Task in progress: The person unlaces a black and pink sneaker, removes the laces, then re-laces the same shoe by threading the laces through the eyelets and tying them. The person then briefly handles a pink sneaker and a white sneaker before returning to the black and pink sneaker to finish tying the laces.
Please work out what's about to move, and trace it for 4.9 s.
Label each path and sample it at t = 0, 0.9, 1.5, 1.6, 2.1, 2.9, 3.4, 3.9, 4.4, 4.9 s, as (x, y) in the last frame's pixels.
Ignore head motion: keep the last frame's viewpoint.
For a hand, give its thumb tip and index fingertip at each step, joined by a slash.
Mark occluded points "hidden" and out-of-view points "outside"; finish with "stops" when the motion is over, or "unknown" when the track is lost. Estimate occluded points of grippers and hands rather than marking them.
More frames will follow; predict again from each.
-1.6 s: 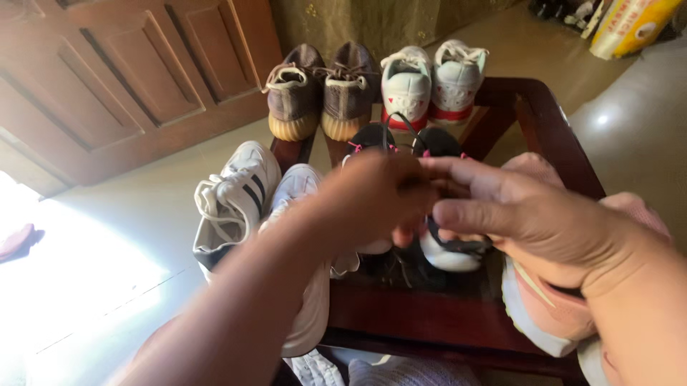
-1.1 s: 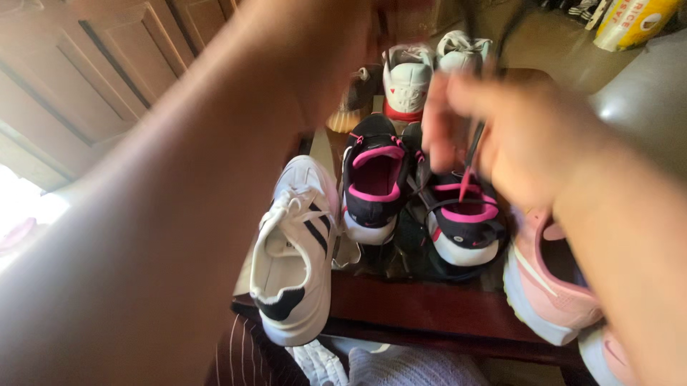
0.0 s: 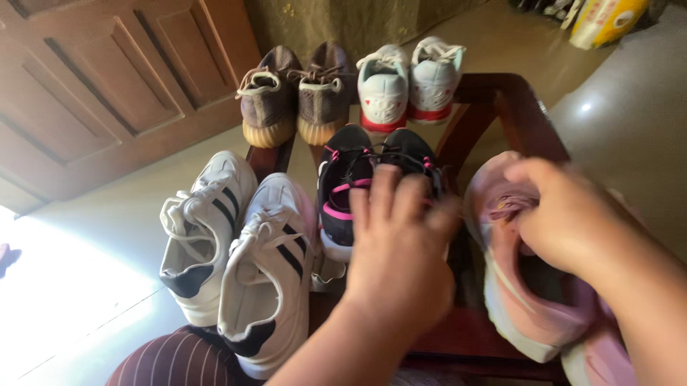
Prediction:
pink knit sneaker: (528, 252) (468, 184) (426, 209) (418, 209) (418, 193) (463, 185) (443, 198) (434, 198) (446, 197) (439, 198)
left hand: (431, 261)/(450, 205) (403, 208)/(391, 187) (428, 299)/(419, 294) (436, 291)/(422, 270) (394, 236)/(415, 216) (440, 243)/(454, 215) (403, 234)/(424, 211) (394, 230)/(420, 213) (398, 235)/(422, 213) (406, 237)/(434, 221)
right hand: (519, 225)/(515, 176) (532, 190)/(513, 132) (432, 270)/(454, 212) (433, 269)/(446, 221) (429, 254)/(430, 220) (476, 227)/(466, 229) (474, 226)/(466, 224) (431, 257)/(428, 218) (430, 252)/(428, 229) (428, 242)/(422, 222)

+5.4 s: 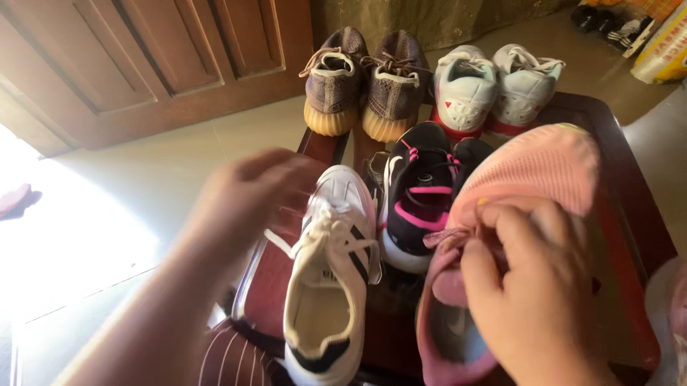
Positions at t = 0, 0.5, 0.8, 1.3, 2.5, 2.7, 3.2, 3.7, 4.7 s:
pink knit sneaker: (499, 236) (507, 215) (518, 203) (413, 241) (413, 241) (413, 241) (413, 241) (413, 241) (526, 259)
white sneaker with black stripes: (218, 316) (218, 316) (218, 316) (218, 316) (196, 321) (192, 322) (167, 254) (197, 235) (292, 215)
left hand: (294, 176)/(309, 178) (212, 220)/(199, 203) (206, 269)/(186, 259) (241, 226)/(219, 207) (212, 312)/(160, 290) (202, 313)/(146, 314) (199, 238)/(162, 226) (248, 196)/(223, 164) (476, 191)/(449, 129)
right hand: (473, 246)/(476, 220) (455, 224)/(446, 211) (449, 192)/(431, 182) (371, 186)/(360, 187) (214, 184)/(213, 148) (209, 180)/(207, 144) (230, 152)/(219, 134) (298, 108)/(289, 95) (620, 121)/(636, 65)

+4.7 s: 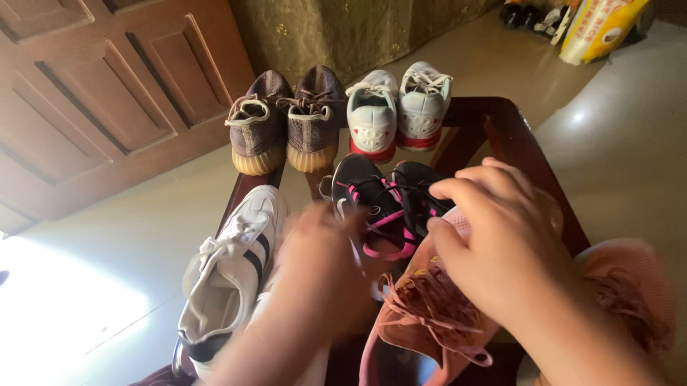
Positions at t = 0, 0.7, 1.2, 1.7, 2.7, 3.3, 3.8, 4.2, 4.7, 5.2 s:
pink knit sneaker: (442, 300) (442, 275) (424, 258) (437, 214) (445, 252) (440, 241) (440, 253) (435, 253) (430, 253) (427, 253)
left hand: (375, 259)/(362, 219) (403, 287)/(395, 297) (419, 261)/(397, 252) (440, 241)/(441, 232) (390, 213)/(433, 239) (388, 212)/(427, 241) (393, 227)/(427, 246) (393, 230)/(422, 238) (394, 228)/(420, 234) (399, 228)/(427, 240)
right hand: (439, 223)/(441, 195) (446, 282)/(452, 272) (430, 298)/(438, 260) (435, 239)/(441, 233) (411, 256)/(402, 233) (412, 238)/(403, 234) (415, 257)/(406, 255) (417, 274)/(412, 255) (418, 258)/(422, 254) (412, 267)/(412, 254)

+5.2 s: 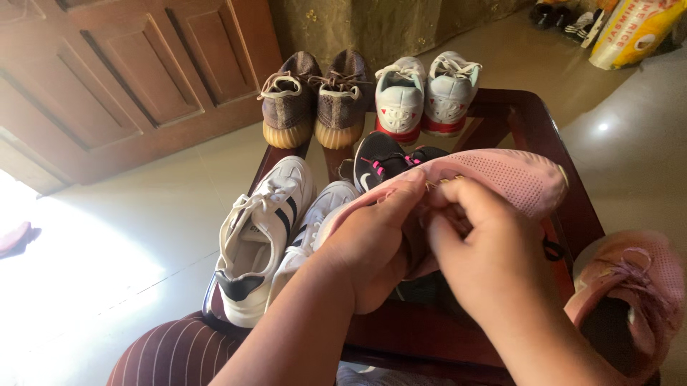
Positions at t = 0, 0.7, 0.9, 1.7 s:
left hand: (416, 174)/(449, 186) (427, 209)/(446, 207) (427, 207)/(447, 207) (421, 209)/(433, 197)
right hand: (433, 218)/(433, 203) (496, 202)/(492, 204) (497, 206)/(484, 205) (488, 218)/(476, 222)

